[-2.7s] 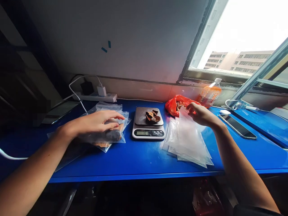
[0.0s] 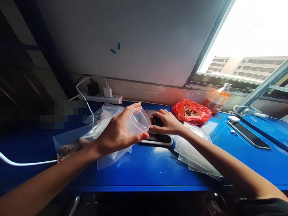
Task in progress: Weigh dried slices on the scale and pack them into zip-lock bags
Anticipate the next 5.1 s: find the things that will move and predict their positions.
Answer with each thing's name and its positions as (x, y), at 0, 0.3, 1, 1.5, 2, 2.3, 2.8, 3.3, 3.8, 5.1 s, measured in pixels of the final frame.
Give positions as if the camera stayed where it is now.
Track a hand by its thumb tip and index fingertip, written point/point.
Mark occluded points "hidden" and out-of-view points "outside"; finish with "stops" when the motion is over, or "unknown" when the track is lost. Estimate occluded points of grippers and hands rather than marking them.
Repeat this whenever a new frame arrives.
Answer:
clear zip-lock bag: (122, 138) (124, 138) (124, 136) (125, 134) (154, 147) (156, 143) (159, 156) (157, 152) (144, 148) (120, 126)
bunch of dried brown slices: (157, 121) (160, 119) hidden hidden (160, 140) (161, 137) (162, 152) (162, 150) (153, 145) hidden
left hand: (148, 135)/(140, 104) (150, 138)/(144, 108) (149, 133)/(132, 103) (150, 128)/(140, 104) (142, 117)/(140, 114) (142, 119)/(141, 117) (141, 129)/(142, 130) (147, 129)/(143, 125) (145, 122)/(143, 124) (133, 105)/(127, 91)
right hand: (151, 127)/(152, 118) (156, 118)/(157, 119) (135, 106)/(140, 104) (144, 127)/(147, 130) (166, 120)/(168, 116) (168, 118)/(171, 114) (150, 131)/(142, 124) (151, 128)/(142, 118) (151, 125)/(146, 113) (196, 105)/(194, 106)

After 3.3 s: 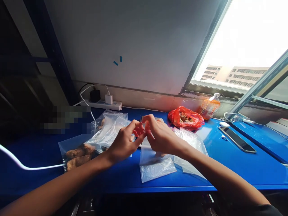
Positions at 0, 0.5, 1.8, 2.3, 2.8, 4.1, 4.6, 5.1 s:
clear zip-lock bag: (156, 156) (145, 153) (129, 133) stops
bunch of dried brown slices: (160, 154) (152, 150) hidden hidden hidden hidden hidden hidden
tan dried slices: hidden hidden hidden hidden (181, 113) (156, 126) stops
left hand: (147, 135)/(144, 131) (146, 129)/(144, 130) (134, 113)/(128, 100) (133, 123)/(131, 112) (133, 125)/(133, 115) (135, 129)/(135, 121) stops
right hand: (150, 134)/(143, 125) (151, 131)/(146, 121) (191, 112)/(189, 113) (182, 116)/(179, 113) (184, 115)/(184, 111) (182, 120)/(182, 118) (191, 113)/(190, 111) (186, 118)/(182, 115)

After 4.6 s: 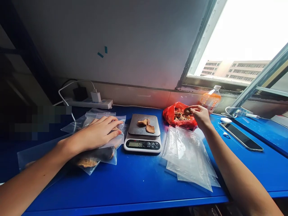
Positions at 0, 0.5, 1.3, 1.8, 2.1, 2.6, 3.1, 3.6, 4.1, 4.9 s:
dark curled dried slice: hidden hidden hidden (181, 112) (157, 125) (152, 127) stops
left hand: (119, 130)/(122, 123) (120, 131)/(122, 123) (120, 132)/(122, 124) (121, 133)/(124, 125) (121, 135)/(124, 126) (121, 135)/(124, 126) stops
right hand: (188, 109)/(186, 108) (182, 116)/(178, 112) (177, 121)/(176, 118) (184, 113)/(182, 108) (159, 124)/(157, 123) (167, 116)/(164, 113) (159, 119)/(159, 115) (160, 120)/(161, 109) (194, 116)/(189, 113) (187, 122)/(183, 123)

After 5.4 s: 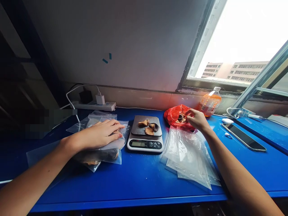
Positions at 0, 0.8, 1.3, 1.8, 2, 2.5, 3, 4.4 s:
small dried slice: hidden hidden hidden hidden hidden hidden (176, 113) (150, 122)
right hand: (188, 117)/(185, 116) (192, 125)/(188, 124) (188, 118)/(186, 116) (187, 116)/(187, 115) (192, 118)/(189, 115) (182, 124)/(179, 123) (177, 114)/(178, 114) (184, 132)/(182, 132)

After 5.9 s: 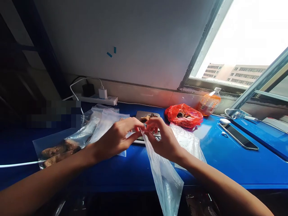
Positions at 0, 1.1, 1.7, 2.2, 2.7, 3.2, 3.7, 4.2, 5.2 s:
clear zip-lock bag: (164, 171) (128, 136) (119, 143) (124, 136) (119, 132) (120, 129) (118, 131) (117, 128) (121, 131)
tan dried slices: (146, 119) hidden hidden hidden hidden (148, 121) (150, 112) (135, 102) (126, 124)
dark curled dried slice: hidden hidden hidden hidden hidden (151, 121) (151, 113) (136, 102) (131, 126)
small dried slice: (153, 116) (153, 116) (153, 116) (153, 116) (151, 117) (149, 118) (150, 111) (135, 100) (132, 119)
left hand: (143, 133)/(145, 131) (114, 87)/(120, 90) (143, 123)/(138, 114) (145, 126)/(147, 121) (137, 135)/(148, 115) (137, 133)/(142, 107) (136, 125)/(133, 102) (136, 116)/(126, 99) (123, 103)/(124, 101)
right hand: (147, 131)/(147, 128) (159, 122)/(155, 115) (141, 132)/(144, 119) (137, 134)/(138, 137) (146, 127)/(140, 125) (143, 129)/(143, 114) (146, 114)/(147, 114) (131, 109)/(127, 103) (142, 114)/(147, 117)

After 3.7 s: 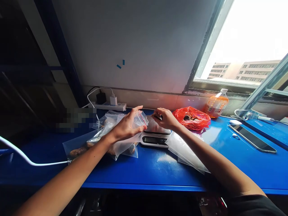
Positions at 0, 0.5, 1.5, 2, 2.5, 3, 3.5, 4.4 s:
clear zip-lock bag: (130, 133) (130, 131) (133, 133) (137, 136) (131, 129) (136, 131) (148, 132) (142, 160)
tan dried slices: (157, 116) (143, 107) (138, 127) (140, 139) (133, 138) (136, 142) (146, 143) (137, 172)
dark curled dried slice: (159, 116) (145, 107) (142, 129) (144, 144) (139, 141) (142, 144) (153, 145) (144, 177)
small dried slice: (158, 115) (144, 106) (142, 122) (145, 133) (137, 134) (139, 138) (150, 140) hidden
left hand: (146, 128)/(142, 107) (146, 120)/(136, 105) (134, 108)/(134, 106) (135, 111)/(134, 113) (130, 106)/(127, 106) (132, 108)/(130, 109) (138, 113)/(137, 114) (146, 128)/(145, 131)
right hand: (154, 118)/(155, 118) (141, 113)/(137, 108) (152, 117)/(156, 120) (156, 119)/(156, 115) (152, 119)/(153, 120) (151, 116)/(152, 122) (161, 112)/(159, 117) (148, 127)/(146, 123)

